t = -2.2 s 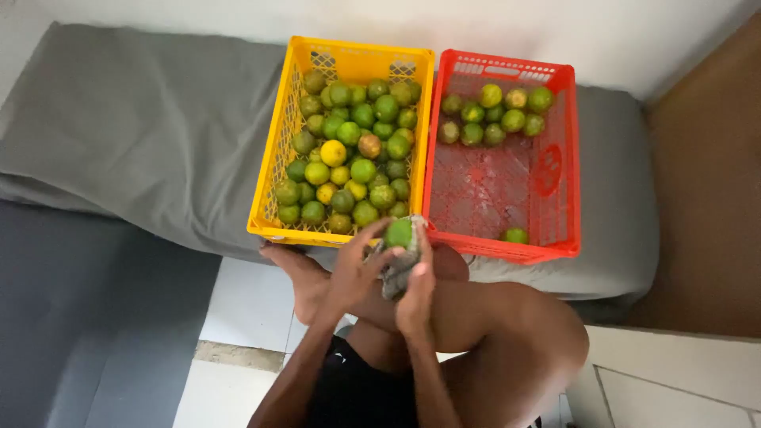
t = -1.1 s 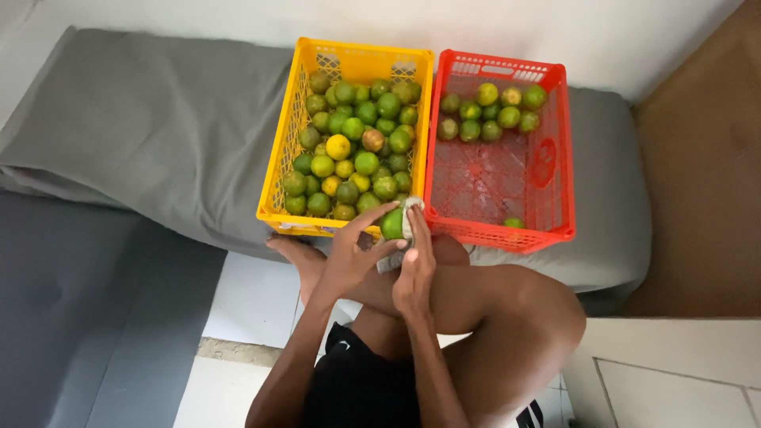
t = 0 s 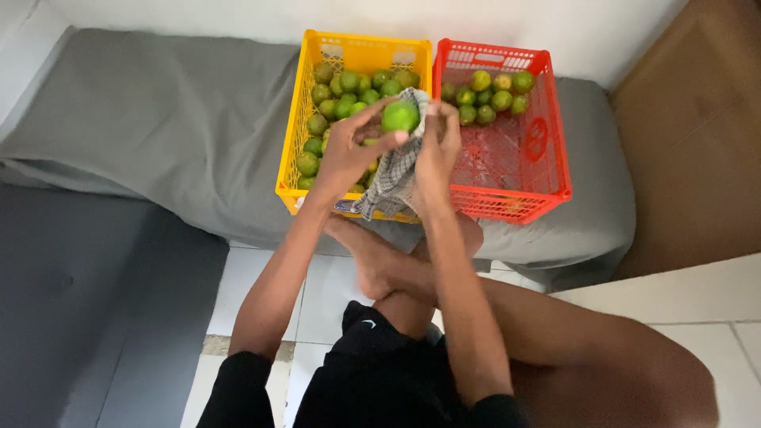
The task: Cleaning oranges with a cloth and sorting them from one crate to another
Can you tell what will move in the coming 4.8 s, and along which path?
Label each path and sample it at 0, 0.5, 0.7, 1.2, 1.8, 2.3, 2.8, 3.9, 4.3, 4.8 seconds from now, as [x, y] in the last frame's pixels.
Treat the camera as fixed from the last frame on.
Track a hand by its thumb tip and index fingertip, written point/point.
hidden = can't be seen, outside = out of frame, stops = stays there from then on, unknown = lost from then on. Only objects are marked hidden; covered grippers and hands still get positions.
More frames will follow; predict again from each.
green orange: [401, 117] [416, 95] [412, 68] [417, 75] [444, 77] [447, 64] [448, 88] [427, 155] [410, 145] [396, 152]
grey checked cloth: [394, 166] [396, 164] [409, 154] [417, 156] [418, 146] [427, 145] [430, 142] [431, 168] [416, 154] [400, 137]
left hand: [405, 136]/[397, 97] [424, 121]/[420, 70] [423, 90]/[416, 50] [428, 83]/[419, 70] [445, 104]/[443, 62] [444, 87]/[442, 54] [447, 113]/[440, 74] [424, 168]/[425, 141] [409, 157]/[412, 133] [395, 163]/[395, 148]
right hand: [434, 109]/[424, 103] [436, 67]/[417, 84] [430, 66]/[428, 45] [431, 65]/[432, 63] [477, 66]/[444, 71] [469, 77]/[471, 48] [479, 83]/[451, 71] [452, 155]/[449, 136] [429, 153]/[433, 135] [401, 132]/[423, 113]

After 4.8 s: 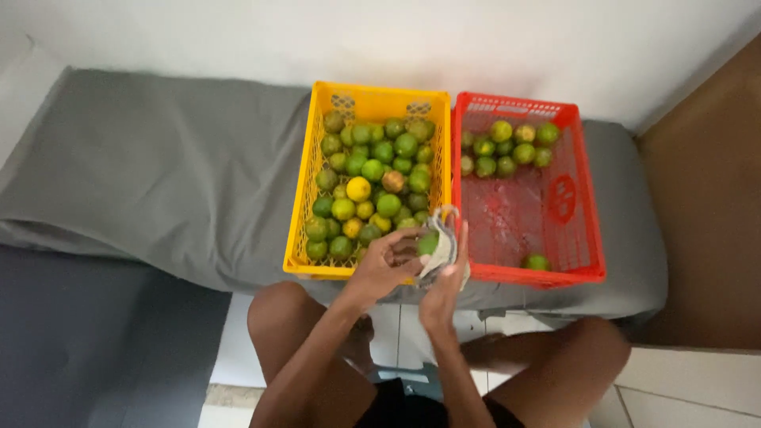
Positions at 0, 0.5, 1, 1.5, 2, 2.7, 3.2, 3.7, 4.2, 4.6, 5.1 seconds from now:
green orange: [428, 243] [424, 246] [422, 235] [420, 237] [440, 250] [435, 227] [432, 235] [424, 221] [431, 239] [433, 241] [429, 229]
grey checked cloth: [441, 251] [437, 245] [432, 249] [437, 258] [436, 269] [446, 241] [445, 236] [436, 242] [444, 247] [448, 241] [440, 243]
left hand: [427, 258]/[425, 234] [427, 255]/[429, 227] [416, 232]/[417, 222] [410, 234]/[421, 232] [436, 265]/[436, 228] [446, 246]/[436, 205] [440, 243]/[439, 218] [423, 235]/[431, 201] [434, 241]/[437, 221] [435, 242]/[434, 226] [434, 235]/[430, 217]
right hand: [446, 256]/[465, 216] [460, 252]/[458, 215] [432, 266]/[446, 243] [421, 277]/[447, 231] [488, 255]/[453, 221] [470, 238]/[462, 208] [466, 237]/[453, 210] [442, 264]/[449, 222] [454, 258]/[455, 221] [459, 253]/[462, 211] [451, 260]/[451, 221]

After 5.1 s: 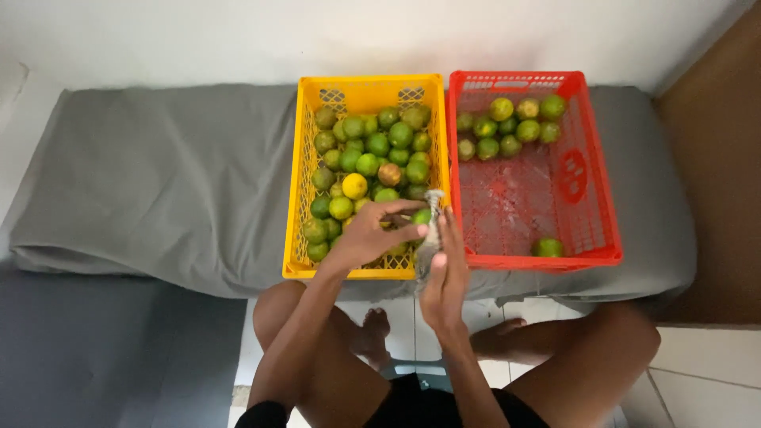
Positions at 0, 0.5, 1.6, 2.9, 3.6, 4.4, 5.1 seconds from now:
green orange: [421, 221] [424, 234] hidden [445, 237] [456, 242] [437, 229] [433, 230]
grey checked cloth: [429, 238] [431, 231] [440, 235] [452, 234] [451, 259] [445, 257] [436, 254]
left hand: [425, 228]/[422, 207] [430, 247]/[428, 231] [446, 243]/[420, 241] [450, 257]/[450, 211] [460, 264]/[457, 223] [435, 254]/[440, 209] [438, 249]/[435, 205]
right hand: [442, 256]/[441, 212] [445, 253]/[435, 214] [463, 243]/[444, 211] [487, 222]/[466, 202] [493, 229]/[463, 218] [466, 238]/[453, 218] [466, 225]/[445, 213]

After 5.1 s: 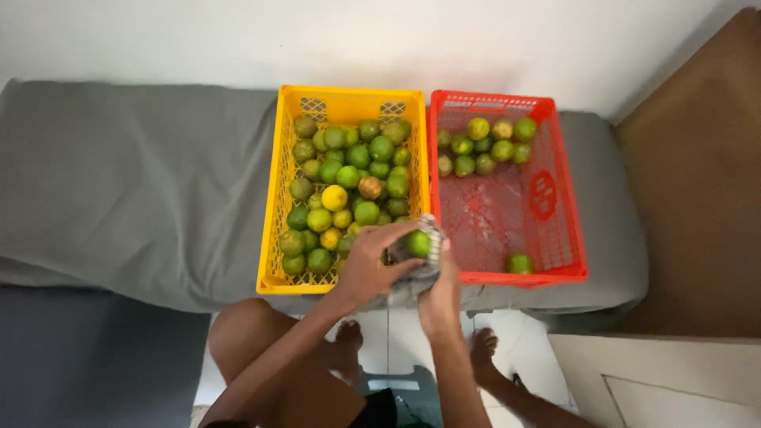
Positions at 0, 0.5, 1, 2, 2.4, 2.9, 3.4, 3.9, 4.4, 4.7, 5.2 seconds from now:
green orange: [417, 245] [405, 226] [416, 234] [414, 237] [407, 231] [396, 226] [385, 220] [414, 242] [307, 128] [333, 120] [362, 124]
grey checked cloth: [420, 269] [405, 270] [414, 270] [408, 275] [400, 262] [370, 245] [386, 261] [408, 271] [453, 276] [463, 284] [478, 287]
left hand: [422, 264]/[420, 221] [405, 253]/[398, 195] [424, 254]/[418, 210] [415, 254]/[412, 213] [410, 258]/[407, 211] [387, 244]/[379, 211] [395, 240]/[386, 203] [419, 256]/[415, 216] [316, 154]/[299, 112] [339, 139]/[328, 105] [361, 142]/[358, 111]
right hand: [449, 240]/[428, 229] [420, 262]/[425, 235] [448, 225]/[414, 219] [449, 216]/[419, 210] [431, 230]/[426, 204] [378, 243]/[378, 210] [409, 239]/[408, 207] [448, 235]/[434, 208] [529, 275]/[509, 244] [548, 292]/[524, 256] [567, 307]/[539, 274]

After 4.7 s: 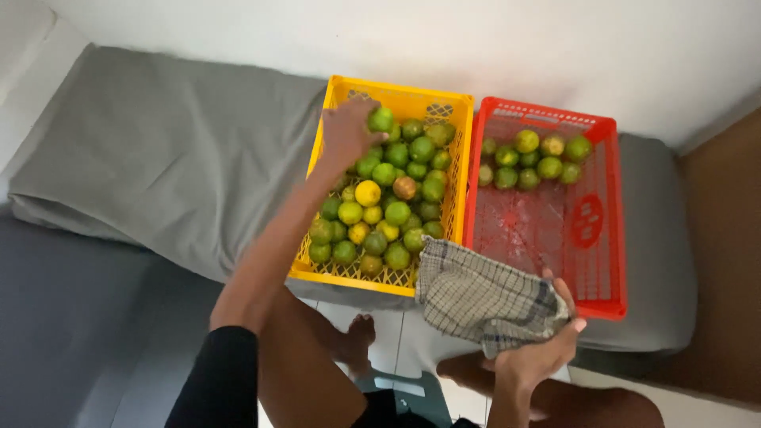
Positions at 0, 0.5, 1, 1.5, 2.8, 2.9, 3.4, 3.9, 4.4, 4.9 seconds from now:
green orange: [380, 119] [407, 126] stops
green orange: [552, 289] [552, 289] [552, 289] [554, 284] [531, 301] [521, 303] [483, 282] [459, 269] [444, 261] [447, 290]
grey checked cloth: [487, 300] [504, 306] outside outside [550, 333] [543, 328] [519, 310] [480, 295] [459, 279] [446, 272]
left hand: [383, 138]/[377, 103] [404, 144]/[405, 113] [507, 196]/[519, 179] [544, 279]/[555, 277] [510, 314]/[530, 252] [500, 318]/[513, 261] [479, 297]/[480, 251] [455, 287]/[460, 243] [446, 280]/[451, 248] [439, 293]/[438, 282]
right hand: [579, 323]/[557, 282] [598, 343]/[571, 302] outside outside [622, 328]/[583, 290] [585, 309]/[570, 279] [506, 274]/[505, 261] [491, 293]/[489, 250] [465, 282]/[474, 246] [477, 271]/[454, 244]

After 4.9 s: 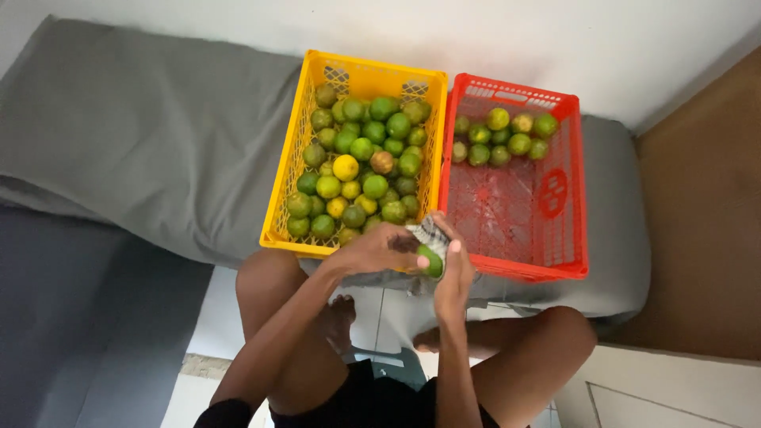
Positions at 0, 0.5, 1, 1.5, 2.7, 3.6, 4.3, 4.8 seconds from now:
green orange: [429, 260] [420, 222] [410, 217] hidden [417, 233] [419, 195] [422, 200] [403, 189]
grey checked cloth: [428, 244] [432, 248] [433, 248] [425, 240] [426, 247] [418, 232] [416, 238] [419, 209]
left hand: [422, 265]/[421, 256] [420, 229]/[422, 212] [414, 235]/[414, 202] [421, 262]/[427, 231] [422, 243]/[419, 212] [426, 218]/[423, 176] [433, 226]/[426, 180] [406, 226]/[407, 172]
right hand: [457, 241]/[436, 217] [444, 225]/[436, 204] [427, 245]/[436, 218] [434, 249]/[427, 216] [449, 228]/[433, 199] [448, 196]/[422, 188] [451, 197]/[424, 189] [422, 206]/[430, 180]

